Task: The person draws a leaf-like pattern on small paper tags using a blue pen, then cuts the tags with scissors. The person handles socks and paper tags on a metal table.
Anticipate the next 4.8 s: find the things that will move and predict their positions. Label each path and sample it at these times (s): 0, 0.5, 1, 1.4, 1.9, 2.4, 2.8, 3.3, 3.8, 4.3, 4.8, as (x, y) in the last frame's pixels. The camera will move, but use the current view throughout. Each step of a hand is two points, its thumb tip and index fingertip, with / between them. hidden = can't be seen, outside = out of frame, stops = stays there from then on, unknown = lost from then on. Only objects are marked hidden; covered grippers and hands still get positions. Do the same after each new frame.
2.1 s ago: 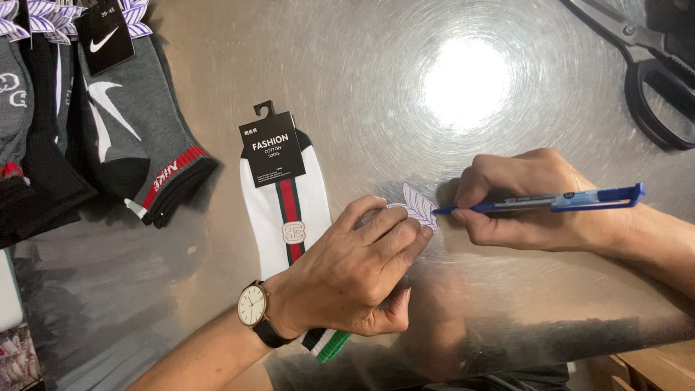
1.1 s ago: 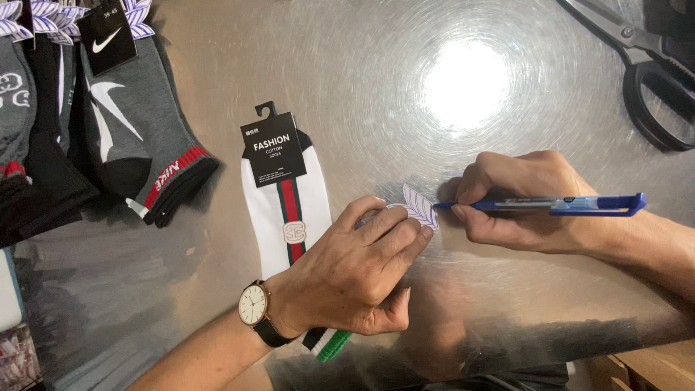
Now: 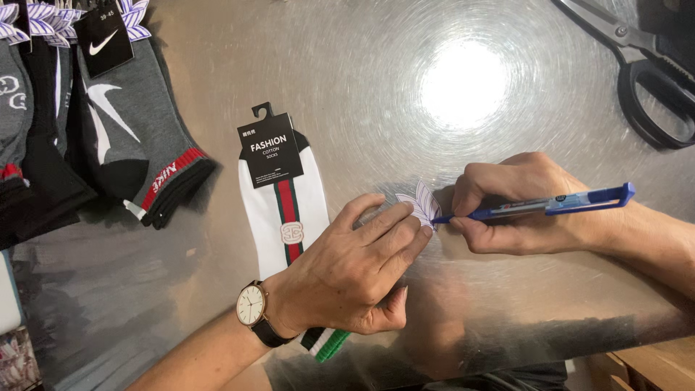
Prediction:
right hand: (458, 234)/(472, 219) (454, 213)/(472, 200) (456, 227)/(473, 210) (454, 221)/(473, 205) (455, 215)/(472, 201) (453, 218)/(470, 203) (457, 235)/(471, 220) (460, 231)/(475, 218) (452, 231)/(465, 215) (449, 228)/(465, 212) (449, 213)/(465, 199)

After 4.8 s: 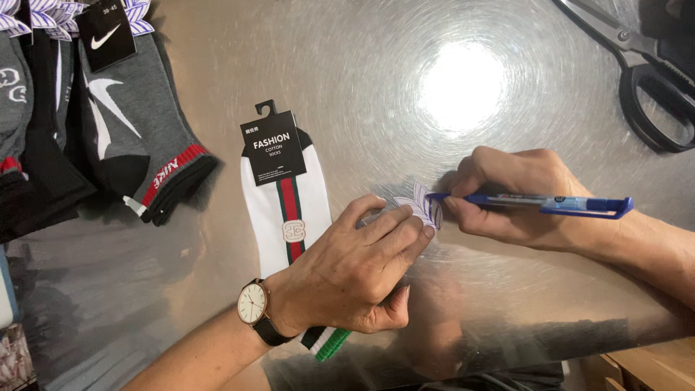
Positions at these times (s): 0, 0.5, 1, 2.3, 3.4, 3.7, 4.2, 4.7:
blue ballpoint pen: (530, 201) (529, 211) (530, 208) (530, 206) (527, 213) (525, 208) (525, 215) (527, 207)
left hand: (396, 286)/(421, 236) (395, 288)/(422, 236) (395, 288)/(423, 237) (396, 289)/(422, 237) (397, 288)/(410, 251) stops

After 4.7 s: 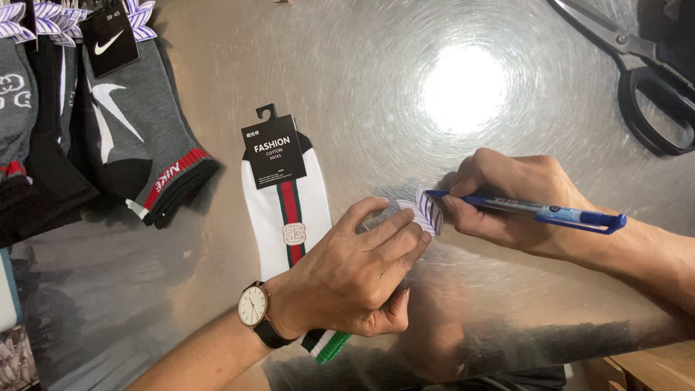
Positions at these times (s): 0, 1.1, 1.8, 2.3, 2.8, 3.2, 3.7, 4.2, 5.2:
blue ballpoint pen: (526, 207) (525, 204) (526, 210) (547, 198) (543, 195) (535, 201) (531, 193) (535, 196) (538, 198)
paper tag with leaf pattern: (424, 211) (424, 210) (423, 212) (424, 214) (435, 229) stops
left hand: (396, 291)/(411, 250) (395, 289)/(416, 246) (396, 291)/(410, 252) (396, 292)/(415, 249) (395, 293)/(424, 251) (397, 292)/(419, 256) (394, 291)/(410, 262) (396, 291)/(412, 260) (397, 292)/(410, 266)
right hand: (450, 210)/(465, 195) (448, 215)/(464, 202) (451, 231)/(467, 214) (463, 219)/(478, 211) (472, 224)/(479, 215) (466, 231)/(477, 223) (458, 220)/(474, 210) (462, 226)/(476, 216) (464, 224)/(478, 214)

